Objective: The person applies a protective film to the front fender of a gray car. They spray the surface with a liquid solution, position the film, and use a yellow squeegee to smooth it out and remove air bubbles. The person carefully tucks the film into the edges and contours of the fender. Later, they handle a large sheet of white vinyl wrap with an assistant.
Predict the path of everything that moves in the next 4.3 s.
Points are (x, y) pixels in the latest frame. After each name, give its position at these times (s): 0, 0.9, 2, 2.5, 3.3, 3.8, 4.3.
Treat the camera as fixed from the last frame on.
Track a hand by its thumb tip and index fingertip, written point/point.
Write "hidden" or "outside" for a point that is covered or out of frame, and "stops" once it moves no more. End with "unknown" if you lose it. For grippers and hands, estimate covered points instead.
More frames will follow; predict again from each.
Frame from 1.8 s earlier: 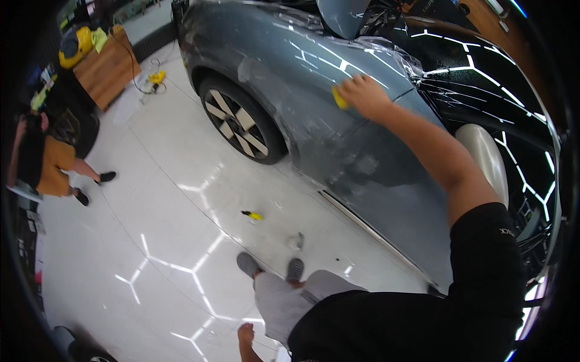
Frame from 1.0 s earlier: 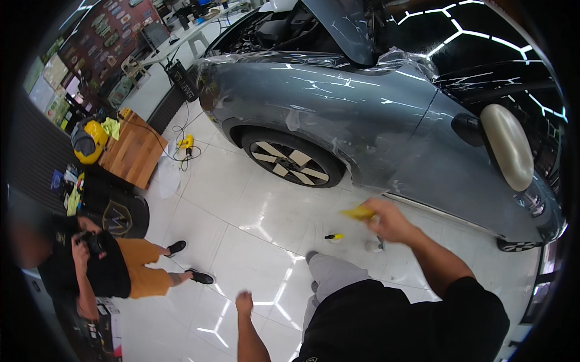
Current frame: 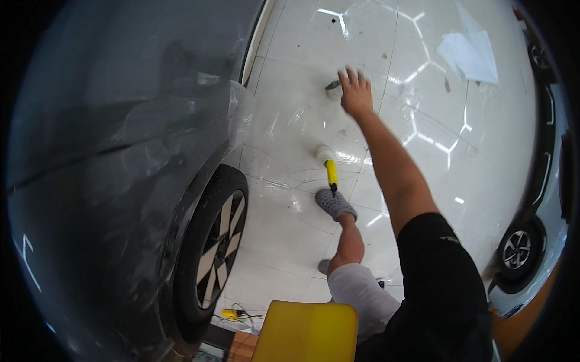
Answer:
spray bottle with gray trigger: (333, 90) outside outside outside outside outside outside
clear protective film sheet: (118, 235) (165, 239) (137, 228) (135, 283) (147, 314) (142, 273) (152, 253)
left hand: outside (147, 358)/(136, 346) outside/(145, 359) outside unknown
right hand: (347, 89)/(341, 70) outside outside outside outside outside outside

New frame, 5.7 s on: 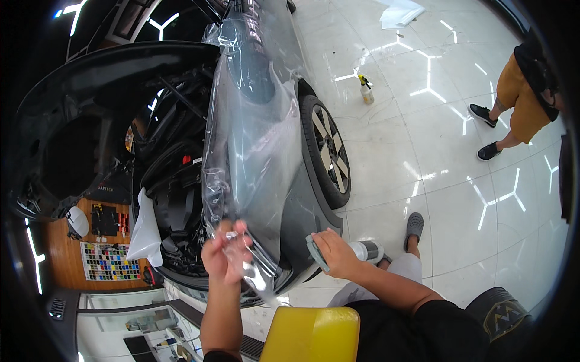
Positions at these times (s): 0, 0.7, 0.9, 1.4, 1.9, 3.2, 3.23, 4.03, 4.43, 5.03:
spray bottle with gray trigger: (352, 252) (350, 245) (358, 261) (431, 235) (429, 225) (398, 126) stops
spray bottle with yellow trigger: (366, 91) (366, 91) (366, 91) (366, 91) (366, 91) (366, 91) (366, 91) (350, 80) (367, 111) (405, 194)
clear protective film sheet: (254, 149) (279, 119) (280, 155) (259, 153) (252, 151) (212, 128) (211, 129) (254, 133) (253, 137) (246, 166)
left hand: (213, 238)/(219, 239) (179, 158)/(217, 108) (228, 240)/(235, 237) (230, 252)/(227, 248) (222, 257)/(223, 255) (234, 264)/(230, 269) (234, 265)/(230, 269) (223, 276)/(221, 275) (232, 266)/(232, 267) (200, 266)/(198, 269)
right hand: (320, 252)/(314, 229) (317, 255)/(304, 221) (331, 270)/(314, 242) (414, 210)/(405, 178) (412, 204)/(406, 172) (392, 106)/(386, 98) (385, 98)/(378, 91) (330, 58)/(331, 50) (320, 73)/(318, 71) (403, 198)/(402, 191)

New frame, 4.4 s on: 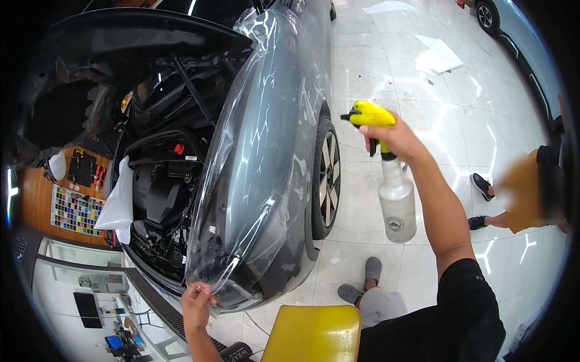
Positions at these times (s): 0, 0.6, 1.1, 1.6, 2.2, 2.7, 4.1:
spray bottle with yellow trigger: (392, 181) (388, 245) (385, 240) stops
clear protective film sheet: (261, 158) (234, 182) (237, 184) (279, 155) (286, 147) (287, 137) (286, 159)
slim utility knife: hidden hidden hidden hidden hidden (372, 136) (252, 69)
left hand: (209, 289)/(208, 288) (175, 279)/(173, 280) (169, 279)/(172, 282) (195, 259)/(198, 259) (219, 120)/(217, 112) (257, 62)/(255, 63) (241, 52)/(239, 57)
right hand: (363, 126)/(360, 118) (385, 249)/(386, 241) (389, 285)/(397, 278) (381, 317)/(382, 312) (384, 305)/(382, 299) (378, 148)/(376, 154) (249, 75)/(254, 78)

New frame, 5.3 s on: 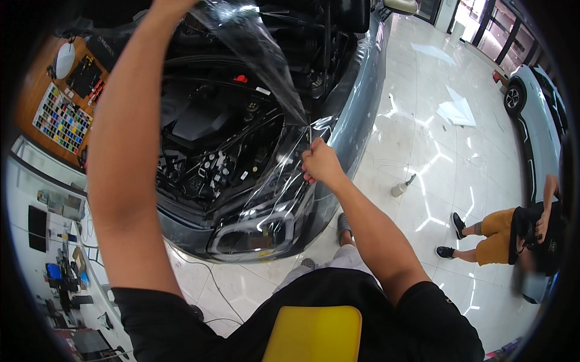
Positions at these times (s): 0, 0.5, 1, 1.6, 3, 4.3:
clear protective film sheet: (344, 127) (345, 150) (345, 150) (345, 150) (355, 121) (352, 127)
slim utility knife: (310, 140) (305, 187) (309, 214) (363, 262) hidden hidden
clear film offcut strip: (254, 50) (190, 206) (178, 276) hidden hidden hidden
right hand: (313, 153)/(318, 153) (303, 203)/(308, 198) (317, 231)/(320, 225) (375, 267)/(374, 266) (347, 170)/(343, 175) (361, 170)/(354, 173)

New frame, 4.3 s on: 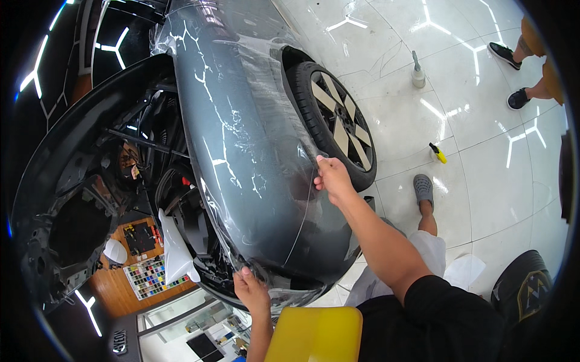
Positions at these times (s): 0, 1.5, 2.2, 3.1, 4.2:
clear protective film sheet: (249, 154) (256, 189) (245, 161) (254, 171) (238, 137)
left hand: (243, 269)/(251, 277) (259, 289)/(262, 286) (256, 279)/(260, 276) (283, 261)/(282, 237) unknown
right hand: (322, 156)/(321, 165) (312, 247)/(305, 237) (300, 240)/(302, 240) (304, 246)/(306, 246) (321, 237)/(315, 224)

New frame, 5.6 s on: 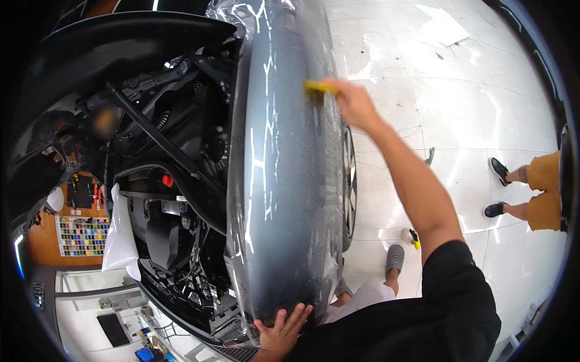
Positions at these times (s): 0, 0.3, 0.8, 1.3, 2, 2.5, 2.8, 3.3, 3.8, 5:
yellow squeegee: (321, 88) (341, 247) (304, 20) (338, 243) (277, 190) (271, 13) (291, 186) (325, 83) (332, 57) (331, 111)
left hand: (300, 321)/(309, 307) (301, 323)/(307, 308) (302, 325)/(311, 311) (296, 328)/(309, 313) (298, 333)/(308, 318) (293, 329)/(304, 317) (297, 333)/(303, 319) (296, 335)/(300, 321) (285, 335)/(293, 321) (285, 332)/(293, 322)
right hand: (340, 96)/(326, 81) (357, 239)/(345, 227) (312, 20)/(307, 12) (352, 227)/(333, 214) (297, 163)/(272, 159) (288, 25)/(269, 22) (314, 164)/(290, 160) (335, 99)/(325, 84) (337, 64)/(333, 54) (344, 107)/(335, 107)

